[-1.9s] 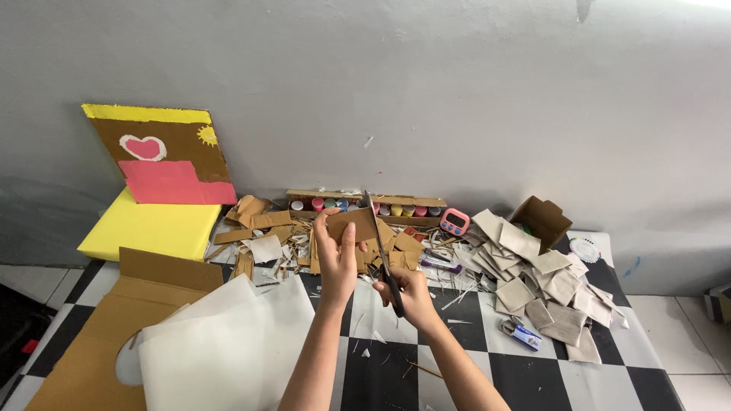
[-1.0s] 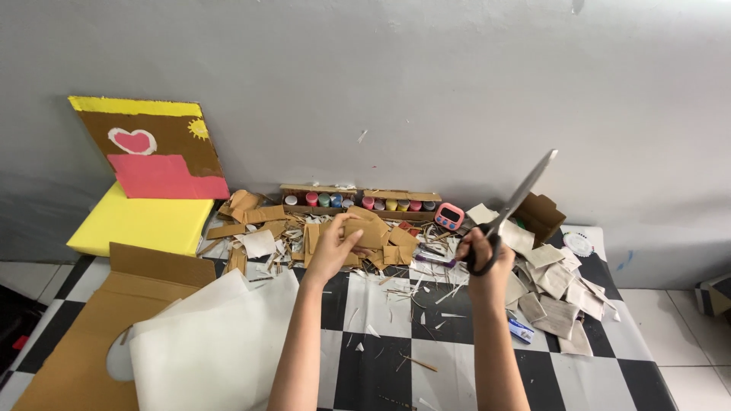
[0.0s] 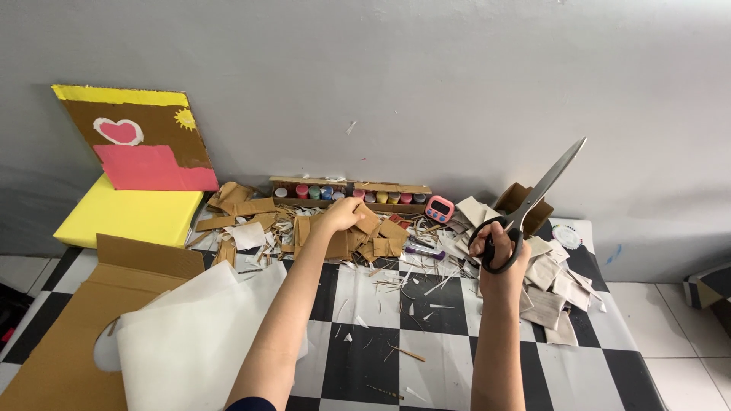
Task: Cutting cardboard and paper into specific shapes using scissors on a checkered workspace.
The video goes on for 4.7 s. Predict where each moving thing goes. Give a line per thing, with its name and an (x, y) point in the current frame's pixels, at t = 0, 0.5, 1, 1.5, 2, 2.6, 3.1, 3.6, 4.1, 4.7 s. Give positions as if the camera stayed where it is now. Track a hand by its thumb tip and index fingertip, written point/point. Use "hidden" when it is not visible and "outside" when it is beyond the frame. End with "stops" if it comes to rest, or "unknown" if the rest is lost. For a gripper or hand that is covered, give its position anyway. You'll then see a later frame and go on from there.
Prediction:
black-handled scissors: (517, 217) (510, 220) (522, 224) (541, 234) (546, 242) (553, 242) (447, 212) (376, 217) (379, 215) (398, 209)
small cardboard piece with red print: (365, 219) (367, 223) (362, 220) (363, 228) (363, 228) (363, 228) (363, 228) (363, 228) (363, 228) (382, 216)
large creased cardboard piece: (319, 237) (319, 237) (319, 237) (320, 241) (323, 241) (320, 238) (319, 216) (328, 190) (323, 189) (330, 190)
left hand: (364, 216)/(365, 208) (370, 248)/(370, 233) (385, 261)/(383, 239) (327, 231)/(306, 217) (314, 235)/(305, 221) (320, 241)/(294, 219) (308, 206)/(302, 199) (325, 194)/(307, 183) (321, 197)/(284, 169) (323, 198)/(299, 185)
right hand: (494, 222)/(481, 236) (487, 224)/(474, 239) (496, 230)/(481, 243) (519, 240)/(503, 251) (522, 254)/(499, 262) (522, 256)/(507, 267) (404, 241)/(419, 236) (373, 237)/(383, 234) (369, 238)/(386, 234) (378, 226)/(389, 229)

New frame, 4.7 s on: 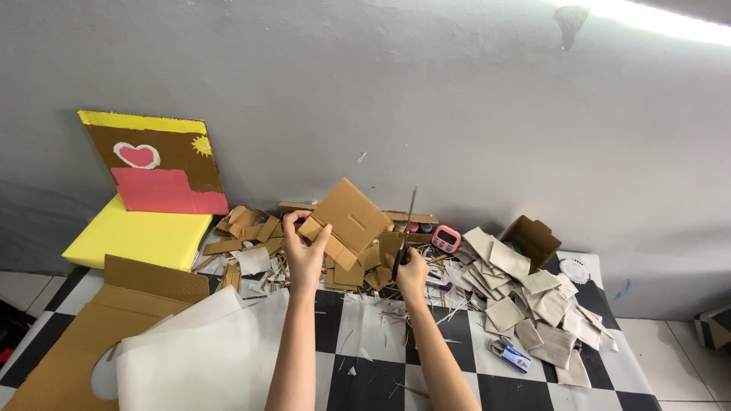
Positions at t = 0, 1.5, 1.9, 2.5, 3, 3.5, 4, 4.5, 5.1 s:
black-handled scissors: (405, 237) (472, 225) (475, 225) (481, 225) (484, 227) (442, 225) (406, 247) (380, 256) (381, 254)
small cardboard piece with red print: (391, 245) (440, 234) (440, 231) (439, 231) (442, 230) (421, 247) (375, 269) hidden hidden
large creased cardboard piece: (345, 223) (357, 225) (395, 234) (398, 245) (379, 228) (373, 214) (347, 203) (358, 204) (357, 205)
left hand: (333, 227)/(310, 212) (343, 228)/(340, 224) (377, 237)/(373, 232) (381, 243)/(378, 226) (358, 233)/(345, 206) (353, 231)/(316, 202) (356, 229)/(343, 226) (372, 230)/(362, 226) (370, 231)/(357, 223)
right hand: (385, 255)/(396, 258) (431, 237)/(439, 237) (427, 236)/(439, 234) (434, 238)/(444, 236) (438, 235)/(447, 235) (414, 236)/(420, 239) (386, 281)/(383, 249) (360, 289)/(365, 276) (364, 282)/(367, 275)

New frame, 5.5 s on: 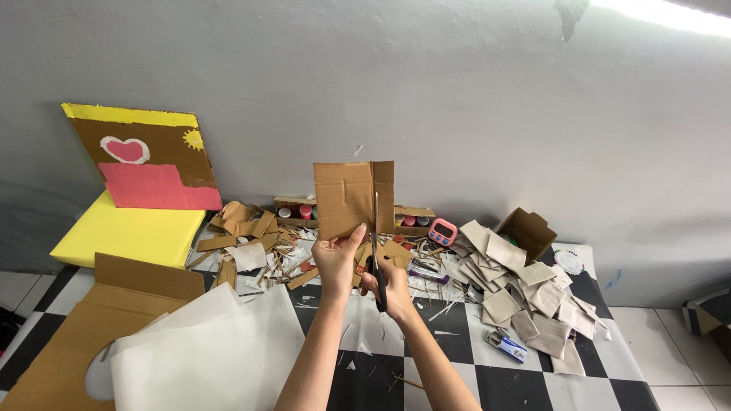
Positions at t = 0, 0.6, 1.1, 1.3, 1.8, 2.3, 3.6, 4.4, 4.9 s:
black-handled scissors: (376, 247) (374, 245) (382, 243) (383, 243) (398, 240) (405, 237) (426, 237) (409, 246) (349, 241)
large creased cardboard piece: (352, 199) (355, 198) (364, 202) (366, 200) (382, 207) (382, 211) (331, 188) (302, 186) (336, 193)
narrow cardboard strip: hidden hidden hidden hidden hidden (427, 216) (399, 251) (392, 250) (327, 265)
left hand: (367, 226)/(350, 216) (368, 227)/(354, 220) (378, 228)/(370, 230) (375, 229)/(366, 231) (392, 234)/(389, 245) (399, 239)/(391, 239) (333, 218)/(327, 214) (307, 218)/(300, 209) (333, 226)/(327, 213)
right hand: (359, 273)/(361, 279) (357, 272)/(361, 286) (365, 267)/(368, 279) (364, 266)/(367, 284) (378, 258)/(380, 275) (387, 255)/(388, 269) (404, 254)/(416, 252) (409, 265)/(419, 257) (336, 252)/(342, 242)

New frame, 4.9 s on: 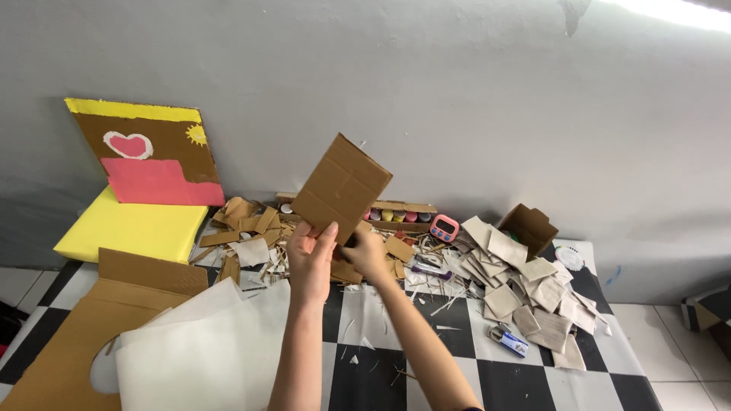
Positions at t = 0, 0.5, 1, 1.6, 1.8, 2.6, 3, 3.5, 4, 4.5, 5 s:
black-handled scissors: (352, 237) (367, 236) (377, 247) (473, 214) (496, 222) (481, 220) (452, 225) (474, 218) (480, 232) (490, 232) (493, 235)
small cardboard piece with red print: (369, 261) (367, 262) (364, 262) (429, 220) (444, 217) (433, 225) (409, 231) (410, 233) (414, 233) stops
large creased cardboard piece: (342, 188) (335, 188) (367, 204) (372, 201) (381, 204) (412, 235) (393, 245) (394, 246) (403, 247) (408, 252) (408, 254)
narrow cardboard strip: (330, 260) (248, 278) stops
left hand: (338, 221)/(332, 208) (327, 219)/(321, 206) (355, 228)/(348, 209) (361, 230)/(348, 211) (375, 235)/(358, 216) (407, 255)/(400, 244) (395, 243)/(379, 226) (391, 241)/(382, 225) (404, 242)/(397, 233) (400, 240)/(398, 243) (396, 243)/(398, 247)
right hand: (339, 248)/(344, 238) (359, 254)/(373, 243) (373, 265)/(386, 251) (433, 231)/(442, 228) (449, 232)/(459, 221) (439, 232)/(457, 218) (417, 243)/(433, 225) (432, 234)/(439, 227) (433, 229)/(449, 229) (437, 233)/(452, 228) (439, 236)/(453, 233)

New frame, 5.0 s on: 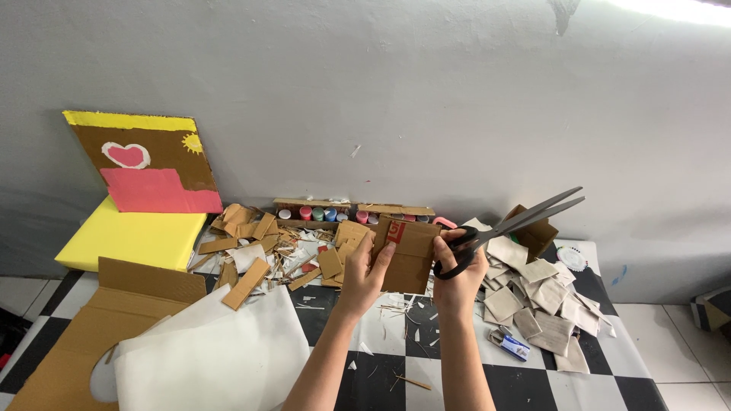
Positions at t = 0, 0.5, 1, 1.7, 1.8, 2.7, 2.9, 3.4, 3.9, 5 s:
black-handled scissors: (488, 235) (489, 235) (486, 236) (491, 249) (494, 249) (495, 253) (496, 253) (488, 246) (433, 260) (434, 264)
small cardboard piece with red print: (410, 236) (411, 237) (411, 237) (414, 241) (414, 241) (417, 244) (417, 244) (418, 249) (402, 297) (405, 303)
large creased cardboard piece: (403, 257) (403, 259) (402, 259) (406, 263) (406, 263) (409, 267) (409, 267) (414, 274) (416, 316) (418, 323)
left hand: (390, 246)/(392, 250) (400, 247)/(395, 253) (399, 248)/(380, 224) (397, 254)/(389, 225) (398, 255)/(389, 226) (405, 258)/(394, 226) (407, 258)/(394, 227) (398, 259)/(384, 218) (401, 288)/(408, 257) (397, 295)/(414, 269)
right hand: (434, 238)/(448, 234) (435, 237)/(448, 237) (437, 240)/(450, 237) (441, 245)/(451, 247) (443, 244)/(453, 247) (445, 246)/(453, 247) (445, 245)/(452, 247) (440, 249)/(450, 250) (417, 283)/(422, 275) (416, 291)/(425, 281)

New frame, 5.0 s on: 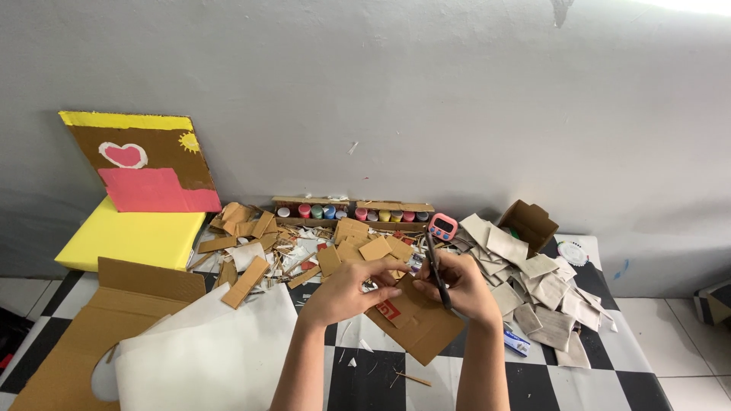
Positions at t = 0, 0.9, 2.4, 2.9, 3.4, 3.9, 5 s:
black-handled scissors: (433, 260) (471, 216) (391, 262) (379, 247) (379, 244) (380, 245) (375, 242)
small cardboard piece with red print: (403, 300) (371, 232) (339, 219) (342, 220) (343, 219) (345, 220) (337, 221)
large creased cardboard piece: (417, 320) (397, 213) (331, 193) (335, 191) (336, 191) (337, 192) (328, 191)
left hand: (396, 292)/(413, 266) (367, 236)/(360, 229) (342, 233)/(329, 210) (347, 234)/(335, 210) (348, 235)/(337, 212) (348, 236)/(336, 213) (343, 234)/(330, 211)
right hand: (415, 287)/(424, 277) (424, 244)/(441, 238) (373, 296)/(375, 261) (369, 297)/(370, 276) (374, 293)/(377, 285) (374, 294)/(379, 287) (369, 285)/(378, 287)

